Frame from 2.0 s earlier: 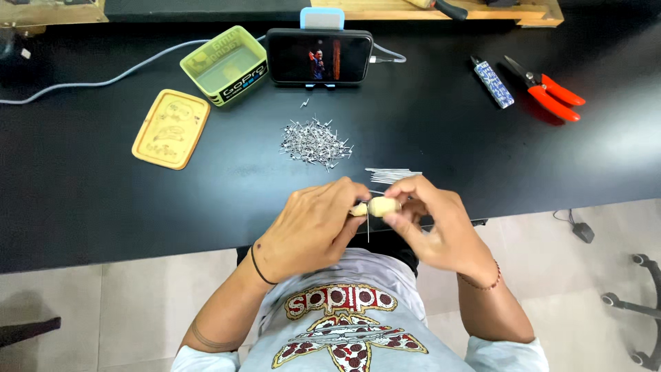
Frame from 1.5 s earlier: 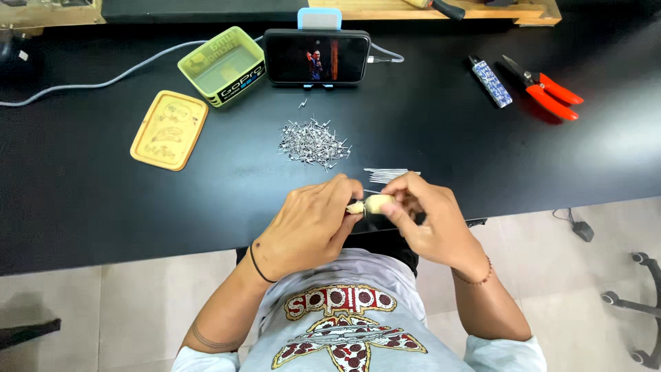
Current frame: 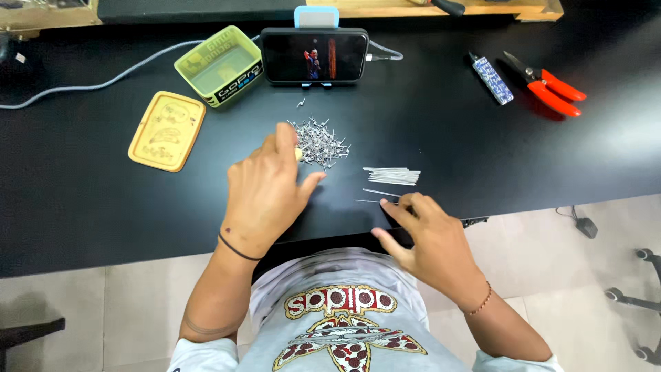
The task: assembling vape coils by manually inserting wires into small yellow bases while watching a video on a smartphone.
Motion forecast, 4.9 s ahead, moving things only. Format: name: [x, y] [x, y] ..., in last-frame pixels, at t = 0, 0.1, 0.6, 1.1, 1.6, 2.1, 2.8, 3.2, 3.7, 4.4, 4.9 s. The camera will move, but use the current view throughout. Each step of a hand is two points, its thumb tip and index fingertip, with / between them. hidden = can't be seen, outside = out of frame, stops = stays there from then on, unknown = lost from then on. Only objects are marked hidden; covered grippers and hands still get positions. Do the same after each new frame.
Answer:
coil jig with yellow tip, black handle and metal rod: [297, 154] [300, 158] [345, 240] [352, 247] [351, 248] [348, 234] [344, 213] [349, 213] [359, 218] [349, 208] [348, 207]
yellow winding cap: hidden hidden hidden hidden hidden hidden [388, 203] [373, 208] [382, 213] [374, 204] [372, 203]
thin silver wire: [372, 202] [368, 211] [370, 231] [365, 244] [365, 242] [360, 237] [360, 216] [363, 220] [361, 218] [359, 216] [358, 207]
left hand: [320, 180]/[291, 144] [326, 181]/[297, 147] [347, 249]/[354, 233] [353, 253]/[358, 240] [354, 254]/[360, 243] [353, 241]/[362, 226] [351, 223]/[356, 208] [358, 220]/[358, 209] [352, 222]/[373, 202] [349, 216]/[354, 201] [348, 214]/[352, 199]
right hand: [380, 231]/[383, 210] [377, 236]/[379, 218] [391, 224]/[380, 229] [371, 239]/[368, 241] [373, 232]/[372, 234] [377, 230]/[372, 232] [386, 217]/[391, 192] [379, 215]/[375, 204] [389, 186]/[375, 209] [381, 208]/[380, 200] [380, 204]/[379, 200]

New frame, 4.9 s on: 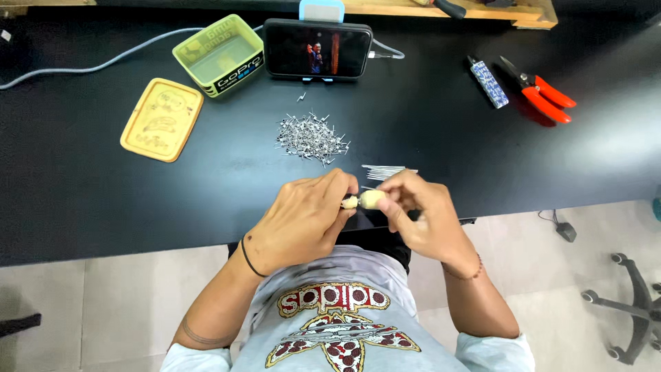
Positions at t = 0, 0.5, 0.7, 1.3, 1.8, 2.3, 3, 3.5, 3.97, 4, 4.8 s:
coil jig with yellow tip, black handle and metal rod: [349, 203] [351, 205] [348, 199] [319, 158] [325, 188] [357, 243] [349, 212] [350, 208] [358, 212] [360, 213] [356, 205]
yellow winding cap: [373, 199] [377, 200] [392, 189] hidden hidden hidden hidden [387, 201] [385, 208] [385, 209] [377, 201]
thin silver wire: [368, 187] [368, 187] [368, 187] [365, 214] [381, 186] [379, 235] [365, 214] [367, 209] [372, 216] [371, 199] [365, 212]
left hand: [349, 209]/[354, 194] [348, 215]/[348, 199] [344, 214]/[346, 196] [322, 168]/[317, 155] [330, 198]/[319, 181] [360, 247]/[363, 237] [358, 219]/[366, 204] [362, 216]/[364, 204] [362, 224]/[364, 203] [361, 225]/[364, 202] [354, 211]/[369, 197]
right hand: [380, 201]/[380, 196] [379, 207]/[379, 189] [398, 190]/[391, 181] [373, 230]/[373, 226] [389, 191]/[386, 191] [388, 223]/[375, 231] [382, 229]/[369, 219] [391, 214]/[392, 193] [387, 203]/[394, 209] [389, 200]/[397, 214] [381, 214]/[385, 199]

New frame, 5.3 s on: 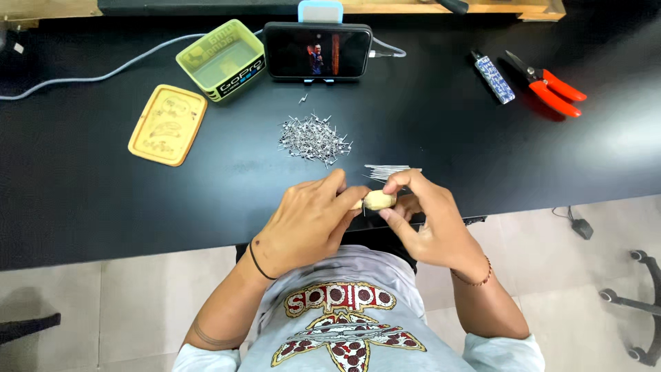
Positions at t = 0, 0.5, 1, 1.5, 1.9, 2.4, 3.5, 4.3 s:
coil jig with yellow tip, black handle and metal rod: [356, 205] [353, 203] [301, 156] [333, 204] [352, 247] [350, 232] [350, 210] [353, 209]
thin silver wire: [376, 179] [376, 179] [382, 179] [358, 230] [385, 239] [368, 234] [365, 219] [362, 198]
left hand: [353, 208]/[364, 199] [353, 211]/[351, 196] [322, 185]/[293, 146] [338, 218]/[338, 195] [354, 251]/[361, 240] [349, 240]/[360, 226] [360, 220]/[362, 206] [354, 216]/[355, 201]
right hand: [386, 208]/[385, 190] [384, 201]/[383, 186] [396, 199]/[393, 186] [372, 235]/[371, 232] [385, 221]/[373, 232] [385, 223]/[372, 229] [382, 211]/[379, 202] [382, 199]/[386, 209]

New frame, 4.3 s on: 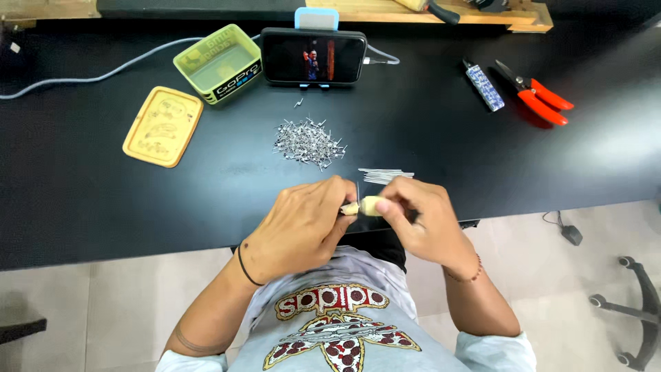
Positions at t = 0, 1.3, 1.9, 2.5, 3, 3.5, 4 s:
coil jig with yellow tip, black handle and metal rod: [349, 209] [345, 201] [314, 153] [329, 203] [352, 240] [349, 225] [342, 206]
yellow winding cap: [375, 206] [372, 197] hidden hidden hidden hidden [391, 199]
thin silver wire: hidden hidden [377, 182] [355, 231] [367, 235] [360, 228] [359, 212]
left hand: [350, 215]/[351, 201] [344, 211]/[343, 197] [311, 162]/[310, 147] [334, 216]/[335, 193] [355, 244]/[359, 232] [354, 231]/[361, 218] [353, 216]/[356, 202]
right hand: [378, 199]/[382, 210] [373, 201]/[372, 184] [388, 198]/[388, 191] [370, 232]/[365, 231] [385, 216]/[371, 226] [384, 214]/[369, 220] [388, 212]/[397, 195]

